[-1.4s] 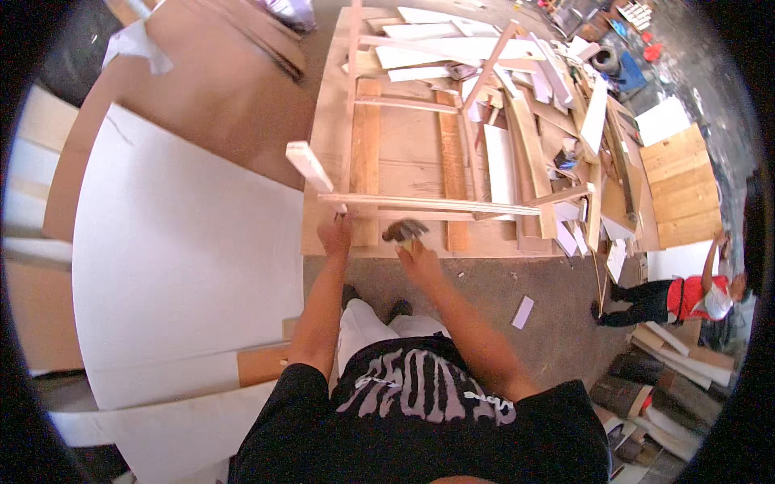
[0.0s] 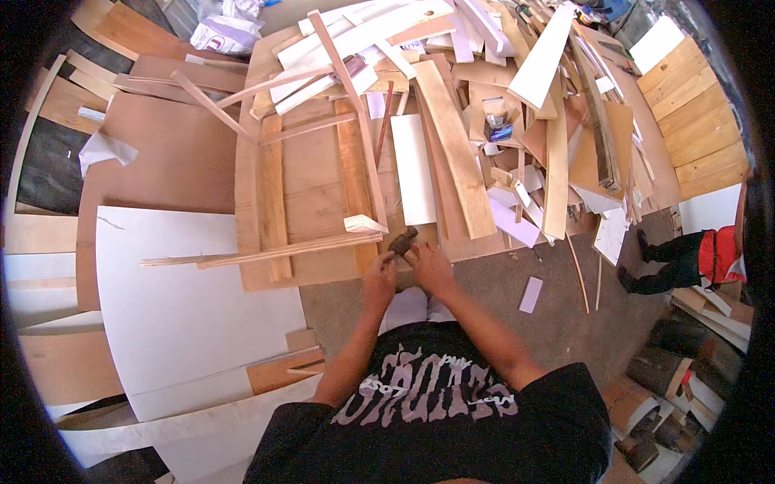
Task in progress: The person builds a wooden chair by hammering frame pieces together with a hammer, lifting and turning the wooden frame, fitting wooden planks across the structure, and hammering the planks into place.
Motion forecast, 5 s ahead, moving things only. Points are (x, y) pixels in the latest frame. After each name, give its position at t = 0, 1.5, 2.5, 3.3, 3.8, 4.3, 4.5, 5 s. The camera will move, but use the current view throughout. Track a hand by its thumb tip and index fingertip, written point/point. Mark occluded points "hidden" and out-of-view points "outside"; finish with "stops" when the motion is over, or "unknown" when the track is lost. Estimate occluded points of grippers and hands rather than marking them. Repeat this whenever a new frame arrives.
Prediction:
claw hammer with wooden handle: (406, 247) (400, 254) (415, 251) (390, 258) (380, 234) stops
left hand: (396, 268)/(393, 262) (374, 292)/(376, 280) (355, 267)/(352, 263) (361, 230)/(357, 224) stops
right hand: (413, 262)/(414, 249) (393, 290)/(400, 281) (421, 276)/(432, 258) (389, 278)/(399, 269) (377, 253)/(389, 251) stops

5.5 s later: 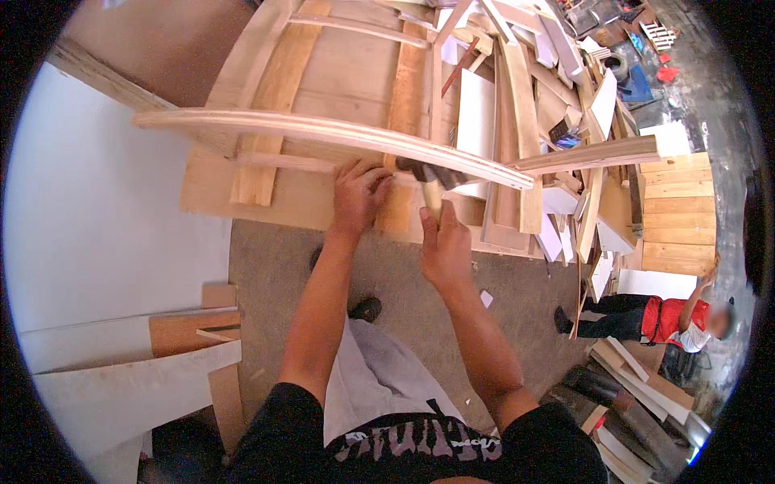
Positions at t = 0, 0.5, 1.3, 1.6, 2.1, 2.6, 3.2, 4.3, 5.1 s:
left hand: (386, 180)/(385, 171) (387, 179)/(385, 171) (364, 174)/(370, 164) (368, 175)/(370, 164) (374, 175)/(372, 165) (373, 178)/(373, 165) (371, 175)/(371, 164) stops
right hand: (425, 209)/(435, 214) (424, 209)/(435, 212) (423, 213)/(433, 216) (412, 213)/(428, 215) (422, 218)/(433, 222) (424, 223)/(432, 229) (412, 213)/(424, 217) (411, 215)/(424, 218) (415, 208)/(431, 209)

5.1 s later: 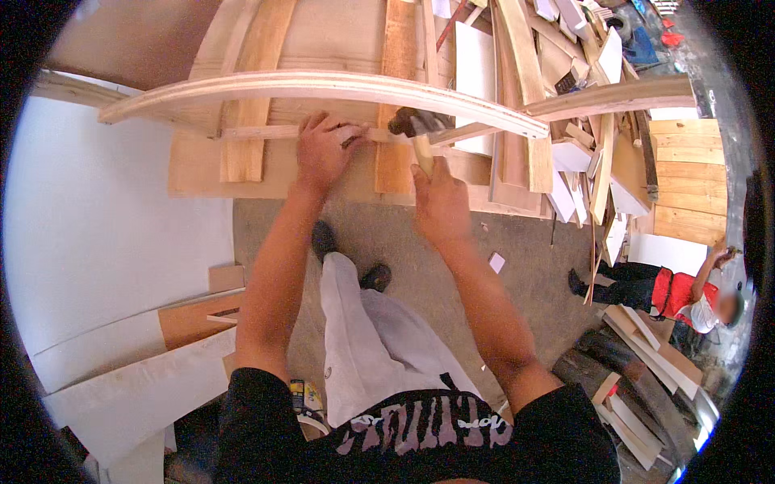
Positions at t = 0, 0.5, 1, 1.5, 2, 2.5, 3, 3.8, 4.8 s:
claw hammer with wooden handle: (420, 140) (406, 146) (415, 148) (418, 156) (471, 248) (524, 175) (478, 123) (439, 107) (497, 141)
left hand: (363, 136)/(361, 124) (364, 137)/(362, 126) (366, 141)/(364, 129) (369, 142)/(362, 129) (387, 196)/(383, 169) (441, 205)/(435, 194) (452, 174)/(444, 158) (439, 182)/(428, 153) (446, 210)/(439, 202)
right hand: (415, 170)/(433, 170) (407, 178)/(424, 174) (412, 184)/(429, 180) (410, 175)/(425, 173) (460, 267)/(471, 259) (517, 200)/(519, 192) (487, 149)/(487, 135) (435, 115)/(430, 111) (447, 206)/(453, 196)

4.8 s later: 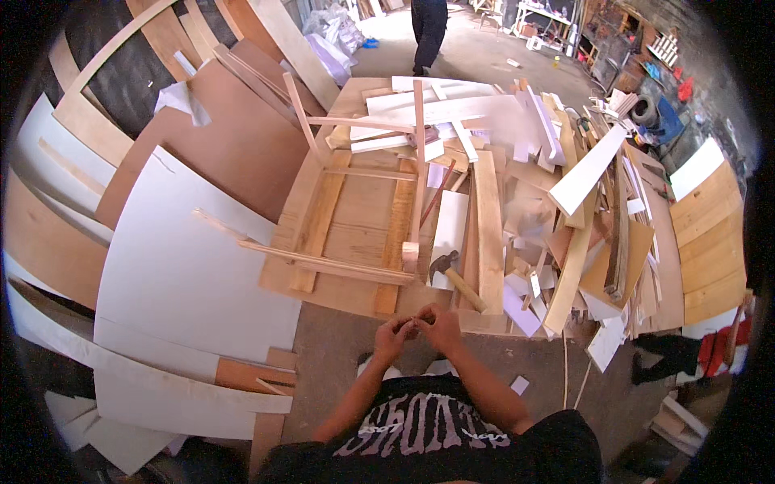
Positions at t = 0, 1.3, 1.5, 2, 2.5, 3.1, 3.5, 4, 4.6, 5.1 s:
claw hammer with wooden handle: (457, 278) (452, 276) (450, 315) (404, 356) (404, 331) (404, 304) (404, 286) (395, 286) (404, 289) (402, 293)
left hand: (413, 322)/(413, 319) (382, 331)/(381, 327) (384, 309)/(381, 306) (400, 281)/(399, 277) (401, 282)/(404, 274) (404, 282)/(397, 265) (402, 282)/(396, 268) (400, 285)/(392, 275) stops
right hand: (416, 321)/(423, 316) (453, 290)/(462, 282) (447, 323)/(455, 324) (400, 363)/(408, 372) (401, 340)/(406, 351) (403, 312)/(411, 315) (404, 298)/(414, 296) (399, 296)/(406, 300) (404, 298)/(410, 302) (400, 307)/(408, 306)

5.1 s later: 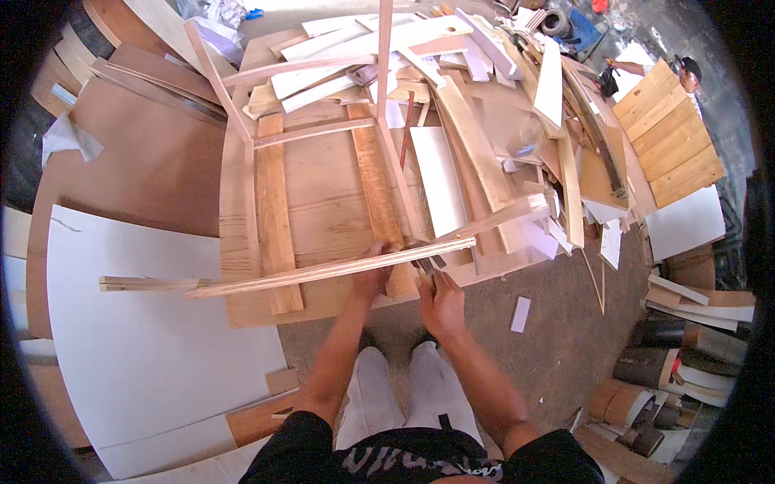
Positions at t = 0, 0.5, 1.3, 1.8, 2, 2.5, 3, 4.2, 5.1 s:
claw hammer with wooden handle: (425, 264) (437, 272) (425, 262) (435, 276) (416, 266) (420, 268) (421, 266) (425, 265) (420, 251)
left hand: (394, 256)/(384, 245) (370, 254)/(367, 252) (374, 238)/(365, 240) (373, 239)/(364, 244) (369, 241)/(360, 244) stops
right hand: (422, 280)/(429, 276) (434, 294)/(442, 284) (421, 281)/(433, 272) stops

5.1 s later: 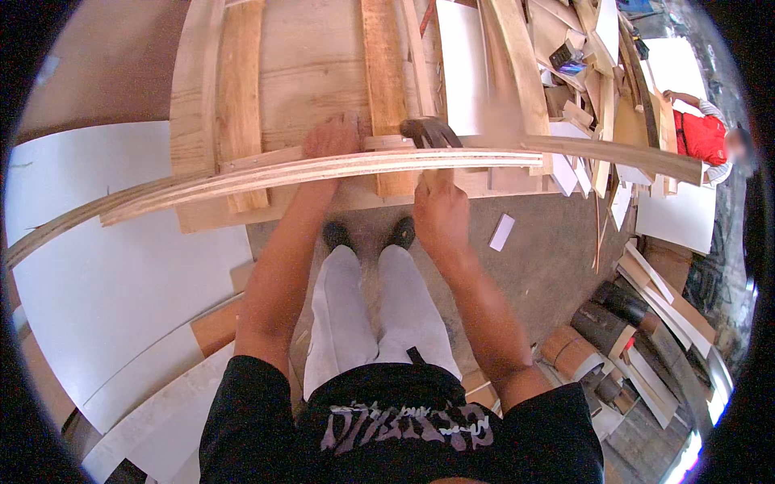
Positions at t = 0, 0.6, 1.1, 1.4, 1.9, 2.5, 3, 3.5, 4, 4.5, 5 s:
claw hammer with wooden handle: (430, 148) (425, 150) (441, 144) (425, 167) (485, 207) (463, 118) (480, 126) stops
wooden chair frame: (312, 80) (312, 80) (312, 80) (312, 80) (312, 80) (312, 80) (314, 58) (291, 76) (308, 80) (282, 39) outside
left hand: (358, 121)/(348, 127) (355, 119)/(348, 118) (360, 117)/(357, 108) (347, 116)/(342, 109) (357, 208)/(354, 201) (321, 231)/(323, 227) (181, 193)/(158, 177) (143, 203)/(144, 178) (216, 179)/(211, 164) (122, 212)/(128, 184) unknown
right hand: (420, 187)/(427, 177) (415, 179)/(431, 166) (420, 173)/(437, 161) (393, 197)/(404, 186) (469, 221)/(485, 207) (462, 146)/(465, 129) (457, 139)/(463, 128) (453, 169)/(456, 158) (405, 169)/(418, 153) (514, 196)/(512, 174) (572, 70)/(569, 46)

